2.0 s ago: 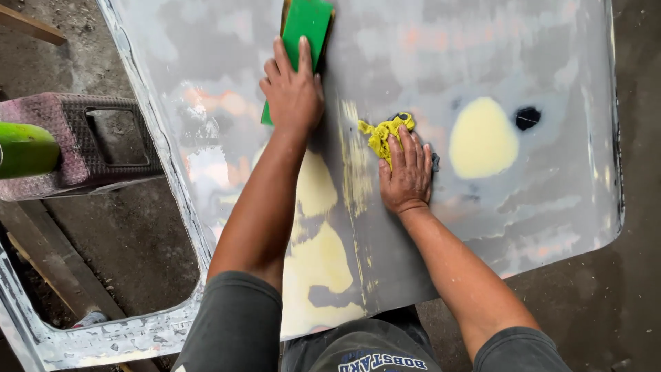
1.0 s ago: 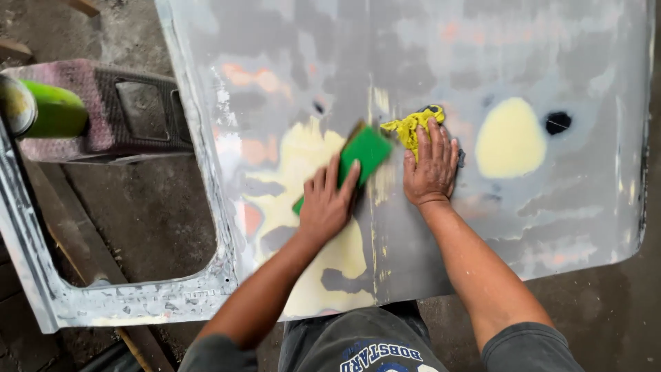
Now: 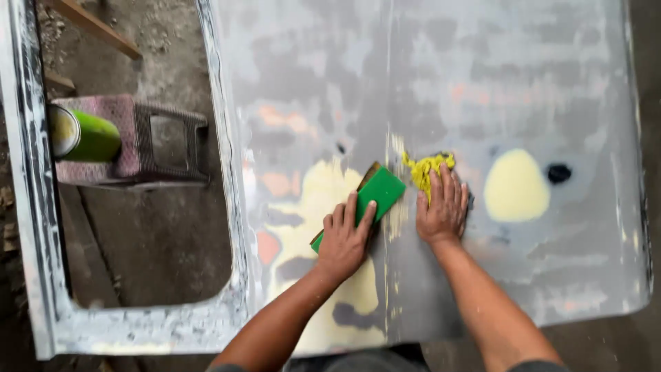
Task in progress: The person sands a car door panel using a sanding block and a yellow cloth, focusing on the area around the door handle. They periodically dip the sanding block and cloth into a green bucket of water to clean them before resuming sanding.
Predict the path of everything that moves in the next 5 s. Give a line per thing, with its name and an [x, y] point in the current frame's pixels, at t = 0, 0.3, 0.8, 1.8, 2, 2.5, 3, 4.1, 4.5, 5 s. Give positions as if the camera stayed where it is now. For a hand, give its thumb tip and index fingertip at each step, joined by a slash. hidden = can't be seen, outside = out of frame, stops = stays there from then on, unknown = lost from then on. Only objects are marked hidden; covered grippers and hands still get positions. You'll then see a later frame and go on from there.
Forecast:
green sanding block: [358, 211] [341, 118] [310, 125] [357, 165] [350, 130] [364, 126] [306, 278] [298, 328] [296, 290] [326, 272]
yellow and gray cloth: [433, 175] [430, 170] [431, 175] [435, 170] [432, 171] [433, 169] [350, 99] [390, 275] [392, 296] [425, 268]
left hand: [367, 228]/[372, 202] [353, 138]/[353, 106] [322, 142]/[316, 111] [359, 182]/[367, 153] [361, 149]/[357, 116] [375, 144]/[371, 110] [320, 301]/[313, 272] [295, 346]/[310, 323] [304, 307]/[303, 278] [341, 287]/[334, 260]
right hand: [421, 186]/[435, 162] [419, 192]/[432, 167] [420, 194]/[432, 170] [420, 193]/[432, 169] [420, 194]/[433, 170] [421, 195]/[433, 171] [340, 130]/[345, 98] [376, 298]/[390, 279] [377, 317]/[390, 299] [441, 298]/[433, 279]

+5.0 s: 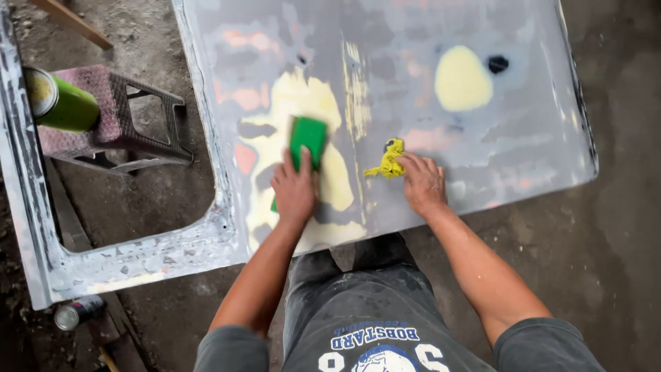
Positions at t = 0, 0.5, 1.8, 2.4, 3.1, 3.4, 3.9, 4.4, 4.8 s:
green sanding block: [299, 165] [325, 151] [268, 196] [266, 217] [316, 164] [324, 184] [323, 195] [268, 234] [256, 238]
yellow and gray cloth: [391, 160] [406, 152] [350, 157] [291, 134] [410, 139] [409, 138] [409, 138] [357, 128] [297, 162]
left hand: [315, 180]/[305, 152] [342, 162]/[329, 135] [284, 208]/[273, 181] [284, 232]/[268, 208] [323, 180]/[321, 151] [323, 199]/[337, 175] [320, 212]/[335, 187] [282, 253]/[277, 225] [266, 260]/[265, 230]
right hand: [407, 180]/[397, 163] [419, 172]/[418, 155] [391, 155]/[403, 133] [292, 157]/[284, 130] [398, 157]/[412, 131] [397, 157]/[409, 131] [397, 158]/[408, 132] [344, 156]/[356, 124] [303, 181]/[292, 164]

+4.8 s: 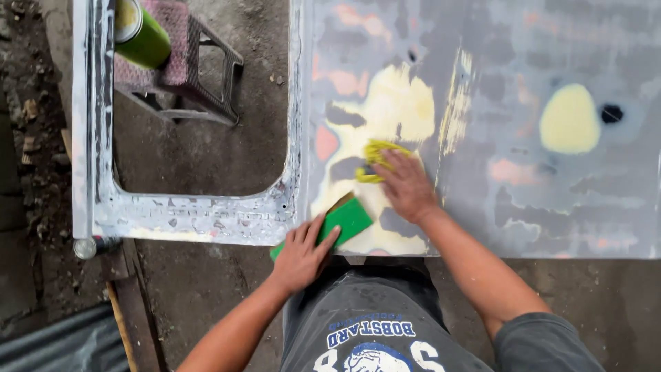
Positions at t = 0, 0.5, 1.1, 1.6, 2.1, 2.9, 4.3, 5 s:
green sanding block: [323, 229] [339, 220] [352, 223] [341, 191] [351, 169] [341, 55] [348, 138] [381, 52]
yellow and gray cloth: [382, 162] [451, 165] [451, 168] [449, 165] [437, 131] [439, 59] outside [524, 97]
left hand: [327, 254]/[335, 224] [333, 240]/[354, 217] [347, 241]/[372, 226] [334, 210]/[357, 189] [348, 187]/[367, 164] [349, 81]/[351, 46] [352, 160]/[355, 129] [379, 73]/[392, 42]
right hand: [382, 184]/[376, 163] [432, 185]/[447, 164] [432, 186]/[448, 164] [425, 180]/[446, 162] [420, 149]/[433, 125] [425, 84]/[432, 59] [360, 21]/outside [493, 114]/[521, 97]

